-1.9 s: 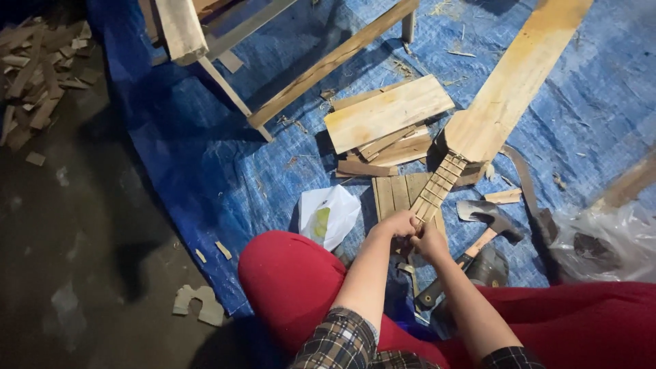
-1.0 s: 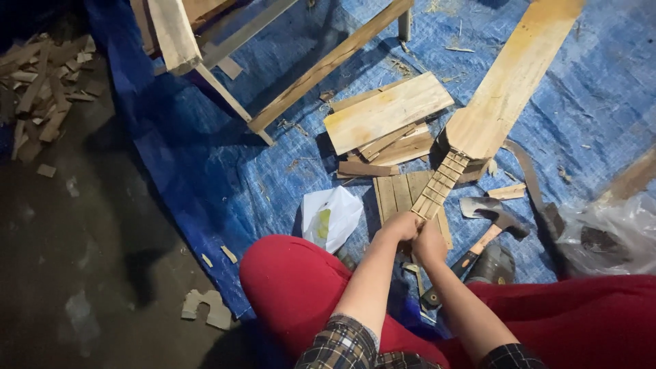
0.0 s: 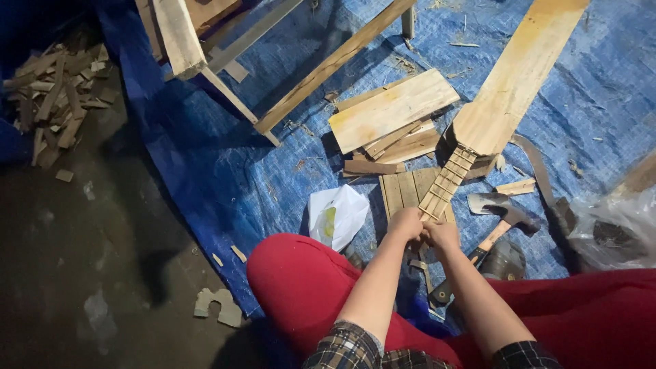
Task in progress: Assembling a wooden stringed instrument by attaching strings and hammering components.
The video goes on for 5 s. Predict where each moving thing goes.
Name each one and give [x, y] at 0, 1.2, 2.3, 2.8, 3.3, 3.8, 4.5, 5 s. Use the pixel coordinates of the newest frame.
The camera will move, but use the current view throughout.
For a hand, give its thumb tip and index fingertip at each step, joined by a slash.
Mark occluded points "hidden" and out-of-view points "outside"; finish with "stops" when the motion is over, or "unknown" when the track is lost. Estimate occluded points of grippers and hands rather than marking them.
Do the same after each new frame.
wooden stringed instrument with octagonal body: [458, 162] [457, 163] [458, 160] [460, 158] [464, 159] [466, 157] [394, 109] [369, 110]
left hand: [420, 224]/[419, 228] [415, 224]/[418, 228] [419, 230]/[424, 231] [419, 229]/[425, 229] [426, 221]/[420, 215] [433, 228]/[425, 217] [377, 96]/[394, 96] [349, 98]/[363, 88]
right hand: [423, 223]/[425, 226] [425, 228]/[424, 230] [429, 227]/[428, 226] [432, 225]/[435, 223] [440, 198]/[456, 204] [443, 196]/[455, 201] [405, 191]/[416, 166] [378, 193]/[402, 159]

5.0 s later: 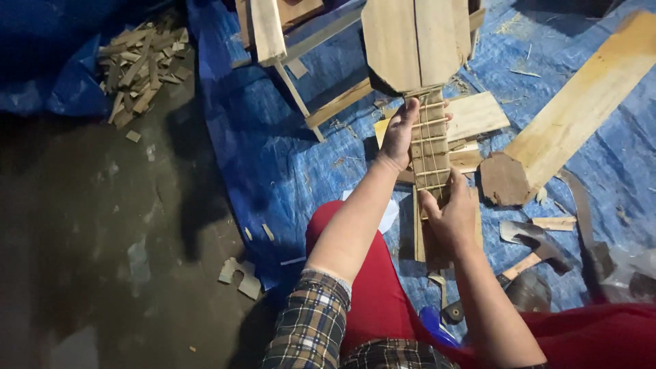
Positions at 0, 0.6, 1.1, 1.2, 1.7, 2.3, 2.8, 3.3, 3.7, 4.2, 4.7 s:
wooden stringed instrument with octagonal body: [427, 113] [433, 112] [436, 114] [447, 115] [458, 123] [465, 127] [468, 126] [470, 141] [472, 148] [429, 113] [408, 100]
left hand: [412, 97]/[425, 92] [418, 102]/[432, 101] [424, 107]/[432, 104] [434, 114]/[443, 111] [445, 121]/[454, 132] [452, 122]/[463, 136] [453, 126]/[464, 119] [460, 132]/[471, 126] [472, 141]/[477, 137] [423, 93]/[425, 92] [404, 88]/[398, 89]
right hand: [421, 193]/[450, 165] [423, 197]/[456, 162] [455, 149]/[478, 123] [454, 132]/[478, 104] [444, 130]/[476, 121] [455, 124]/[487, 125] [463, 119]/[507, 105] [467, 125]/[540, 103] [478, 139]/[528, 100] [429, 184]/[436, 186] [424, 190]/[430, 188]

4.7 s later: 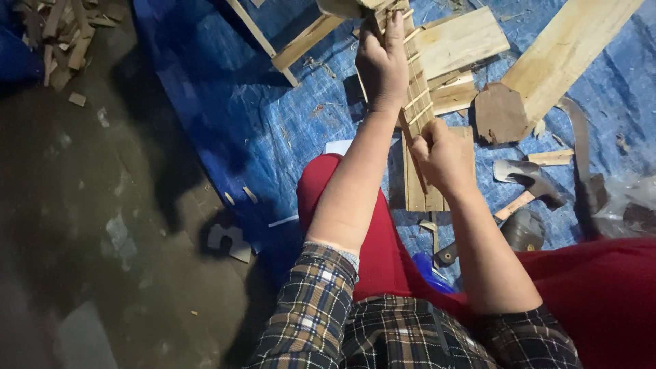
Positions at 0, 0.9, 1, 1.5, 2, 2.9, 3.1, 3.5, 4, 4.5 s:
wooden stringed instrument with octagonal body: [400, 36] [473, 77] [474, 75] [479, 80] [499, 101] [434, 173] [433, 170] [431, 166] [435, 166] [436, 166]
claw hammer with black grip: [504, 212] [504, 212] [504, 212] [504, 212] [504, 212] [504, 212] [504, 212] [504, 212] [540, 176] [566, 148]
left hand: [395, 20]/[388, 22] [467, 74]/[467, 61] [466, 76]/[464, 66] [478, 77]/[480, 73] [496, 106]/[493, 100] [441, 174]/[435, 168] [437, 166]/[437, 160] [436, 164]/[437, 161] stops
right hand: [420, 143]/[426, 142] [477, 103]/[502, 95] [485, 104]/[499, 98] [480, 103]/[514, 85] [508, 103]/[513, 100] [446, 171]/[447, 169] [447, 166]/[446, 163] [443, 163]/[443, 159] [492, 207]/[524, 206] [527, 194]/[534, 182]

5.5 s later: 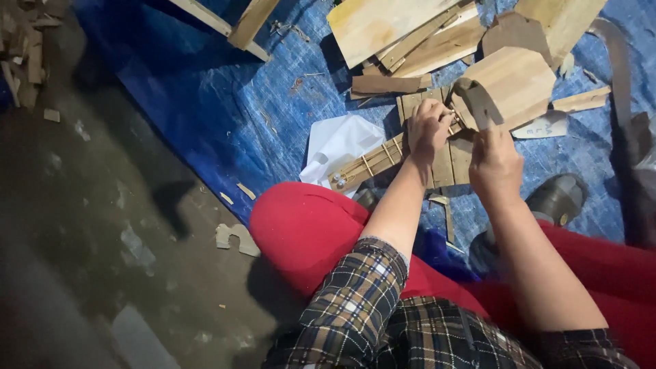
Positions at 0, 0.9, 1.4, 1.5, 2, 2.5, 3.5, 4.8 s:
wooden stringed instrument with octagonal body: [445, 123] [444, 127] [444, 126] [443, 125] [445, 127] [445, 118] [367, 8] [241, 5]
claw hammer with black grip: [494, 159] [496, 156] [495, 153] [492, 155] [536, 162] [524, 178] [466, 288] [466, 288]
left hand: [453, 116]/[447, 116] [452, 120]/[445, 120] [449, 119]/[444, 121] [451, 119]/[445, 119] [450, 121]/[444, 117] [438, 135]/[435, 113] outside [186, 31]/outside
right hand: [476, 137]/[479, 125] [479, 137]/[484, 110] [479, 137]/[487, 108] [476, 136]/[479, 125] [538, 137]/[572, 112] [527, 170]/[566, 150] [447, 125]/[458, 98] [401, 97]/[402, 56]

